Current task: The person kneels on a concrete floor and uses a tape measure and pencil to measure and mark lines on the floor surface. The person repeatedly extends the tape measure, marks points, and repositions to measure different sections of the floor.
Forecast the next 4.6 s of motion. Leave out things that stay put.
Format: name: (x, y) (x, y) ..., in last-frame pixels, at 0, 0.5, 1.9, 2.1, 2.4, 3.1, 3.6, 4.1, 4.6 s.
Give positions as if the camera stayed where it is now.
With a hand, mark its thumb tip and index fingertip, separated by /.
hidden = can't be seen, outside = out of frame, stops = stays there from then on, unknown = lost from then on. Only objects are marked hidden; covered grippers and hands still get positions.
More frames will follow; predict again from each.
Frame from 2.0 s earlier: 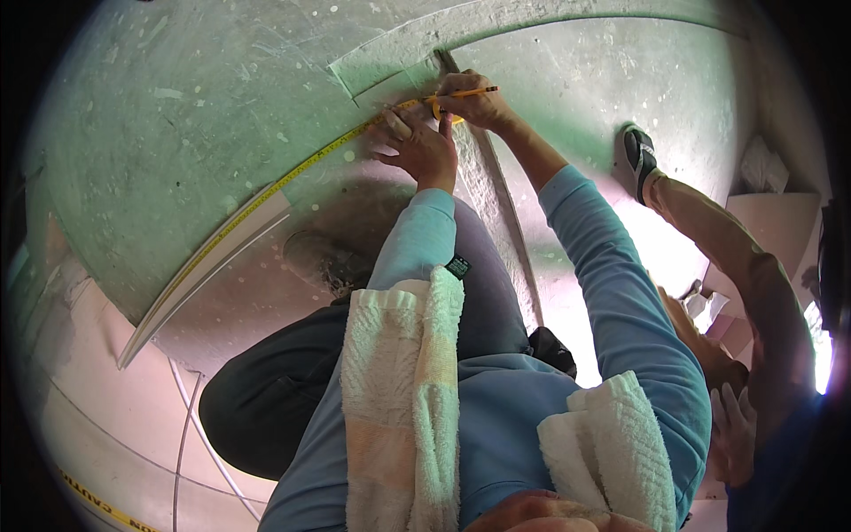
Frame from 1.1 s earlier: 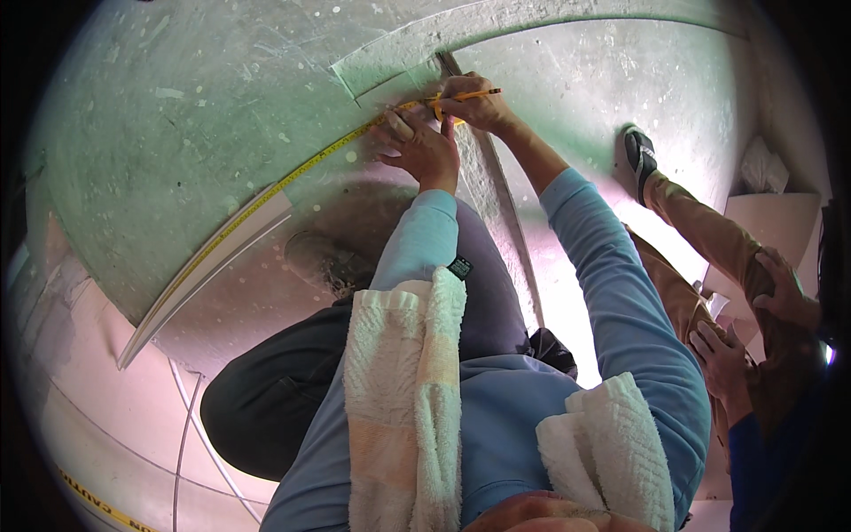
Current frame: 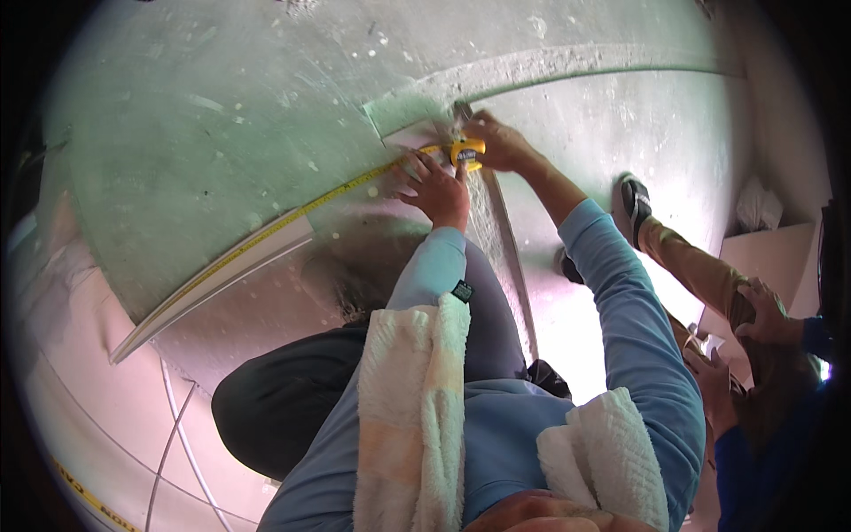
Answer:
yellow tape measure: (467, 154) (470, 161) (472, 177) (478, 173) (480, 164) (479, 177) (512, 203) (468, 247) (420, 257)
orange pencil: (458, 146) (437, 141) (436, 148) (440, 145) (443, 136) (438, 148) (480, 168) (430, 219) (392, 220)
left hand: (462, 165)/(416, 152) (462, 176)/(418, 154) (280, 226)/(286, 227) (293, 235)/(294, 242) (295, 243)/(297, 248) (264, 255)/(288, 255) (162, 295)/(166, 290) (188, 285)/(199, 276) (333, 270)/(349, 270)
right hand: (474, 148)/(464, 130) (449, 149)/(452, 140) (444, 169)/(449, 171) (449, 163)/(454, 165) (450, 154)/(454, 158) (445, 167)/(451, 174) (476, 192)/(478, 197) (428, 246)/(429, 249) (383, 235)/(391, 248)

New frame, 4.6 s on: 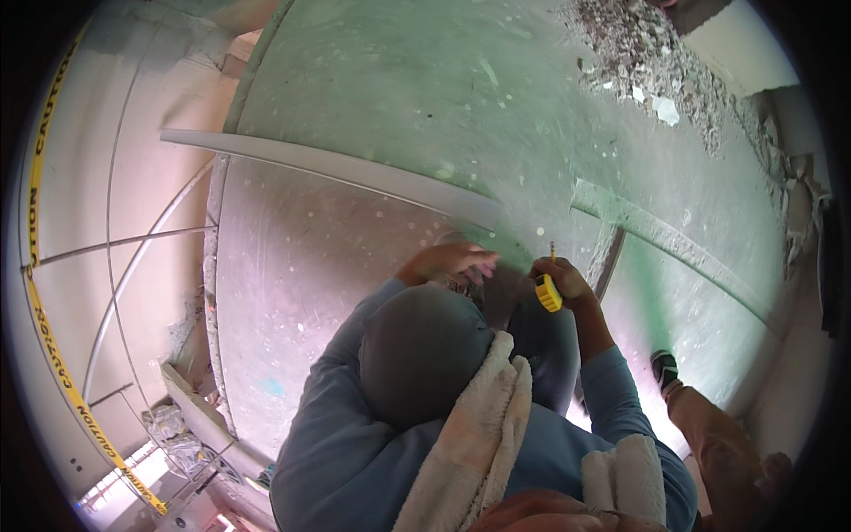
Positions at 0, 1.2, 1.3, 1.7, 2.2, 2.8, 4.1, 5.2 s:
yellow tape measure: (548, 294) (347, 139) (258, 198) outside outside outside outside outside
orange pencil: (552, 257) (261, 97) (182, 169) outside outside outside outside outside
left hand: (490, 252)/(487, 264) (348, 461)/(362, 454) (357, 486)/(379, 460) outside outside outside outside outside
right hand: (539, 261)/(532, 274) (257, 137)/(298, 145) (187, 207)/(230, 195) outside outside outside outside outside

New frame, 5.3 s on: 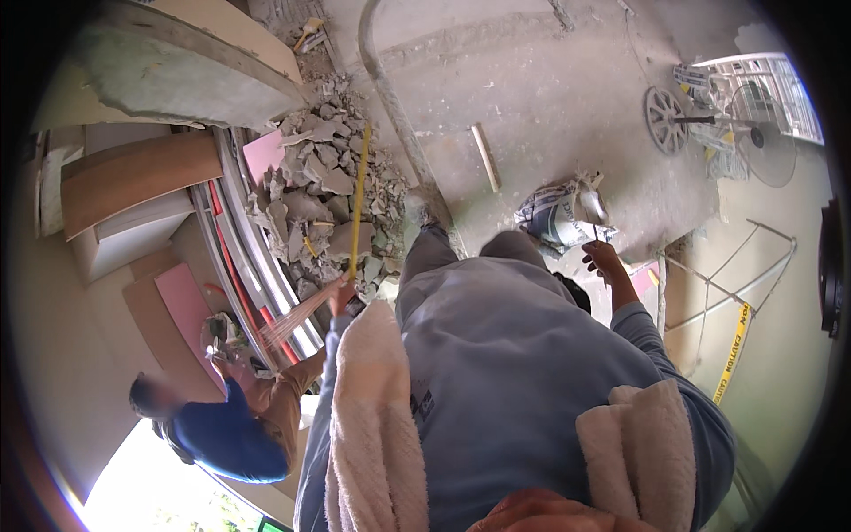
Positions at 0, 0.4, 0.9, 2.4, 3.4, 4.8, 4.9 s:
yellow tape measure: (350, 282) (317, 244) (357, 257) (512, 250) (595, 418) (563, 494) (560, 493)
orange pencil: (597, 241) (584, 218) (565, 83) (409, 346) (457, 436) (567, 496) (561, 493)
left hand: (354, 287)/(350, 288) (325, 234)/(319, 243) (341, 216)/(339, 224) (519, 267)/(511, 256) (591, 429)/(592, 420) (588, 486)/(587, 484) (576, 482)/(576, 479)
right hand: (583, 247)/(583, 251) (570, 224)/(571, 231) (553, 87)/(555, 94) (413, 337)/(405, 334) (467, 429)/(462, 425) (571, 496)/(571, 492) (566, 493)/(566, 489)

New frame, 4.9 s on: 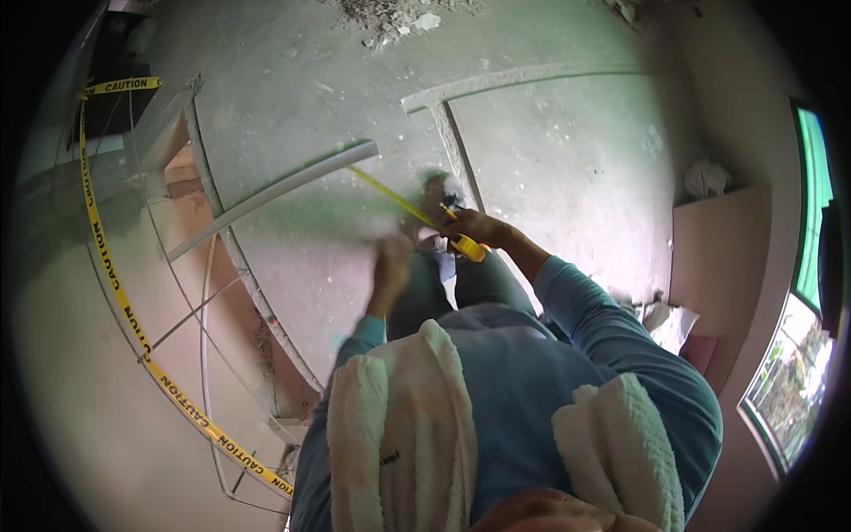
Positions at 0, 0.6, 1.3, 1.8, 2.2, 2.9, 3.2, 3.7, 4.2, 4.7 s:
yellow tape measure: (468, 247) (457, 191) (429, 177) (432, 174) (436, 180) (424, 191) (421, 192) stops
orange pencil: (452, 214) (463, 164) (435, 157) (436, 155) (442, 162) (429, 172) stops
long gray metal channel: (269, 194) (269, 194) (291, 184) (304, 175) (319, 159) (318, 151) stops
left hand: (410, 245)/(405, 239) (442, 304)/(442, 297) (351, 165)/(349, 160) (368, 152)/(362, 153) (393, 132)/(378, 126) (398, 139)/(398, 116) stops
right hand: (445, 231)/(443, 237) (449, 170)/(448, 176) (425, 160)/(424, 164) (425, 159)/(424, 162) (431, 163)/(430, 166) (424, 173)/(428, 176) stops

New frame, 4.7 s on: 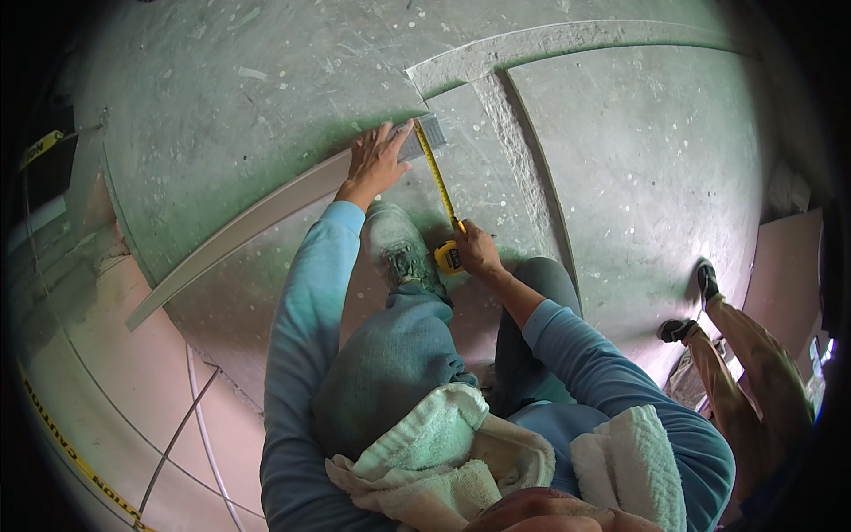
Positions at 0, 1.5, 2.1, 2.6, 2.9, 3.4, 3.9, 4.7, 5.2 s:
yellow tape measure: (449, 258) (441, 203) (439, 173) (448, 144) (450, 139) (452, 139) (453, 136) stops
orange pencil: (461, 227) (481, 187) (524, 137) (523, 128) (522, 126) (524, 125) (520, 120) (521, 129) (515, 126)
right hand: (458, 230)/(463, 233) (465, 183)/(460, 184) (504, 127)/(501, 133) (503, 118)/(500, 123) (502, 117)/(500, 123) (505, 115)/(503, 121) (498, 114)/(498, 119) (499, 123)/(497, 125) (493, 122)/(490, 125)

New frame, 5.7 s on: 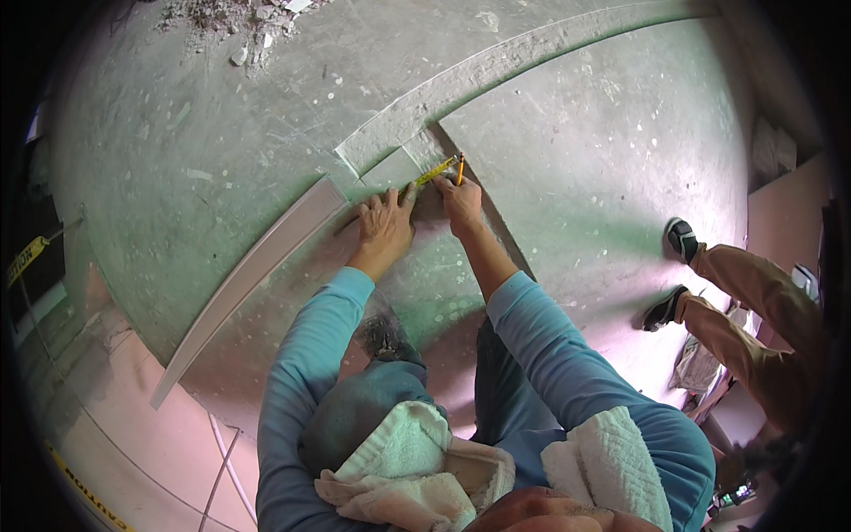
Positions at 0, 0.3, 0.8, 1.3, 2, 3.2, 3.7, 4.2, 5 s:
yellow tape measure: (399, 196) (399, 197) (400, 197) (400, 197) (403, 195) (389, 290) (408, 453) outside outside
orange pencil: (460, 174) (460, 172) (460, 172) (460, 173) (457, 172) (472, 259) (540, 411) outside outside
left hand: (407, 223)/(410, 185) (408, 224)/(410, 185) (409, 222)/(411, 185) (408, 224)/(411, 185) (406, 223)/(410, 184) (407, 303)/(393, 258) (432, 471)/(418, 402) outside outside
right hand: (436, 177)/(436, 181) (438, 175)/(438, 184) (437, 173)/(438, 184) (438, 174)/(436, 182) (437, 175)/(436, 182) (447, 250)/(444, 250) (520, 414)/(503, 408) outside outside

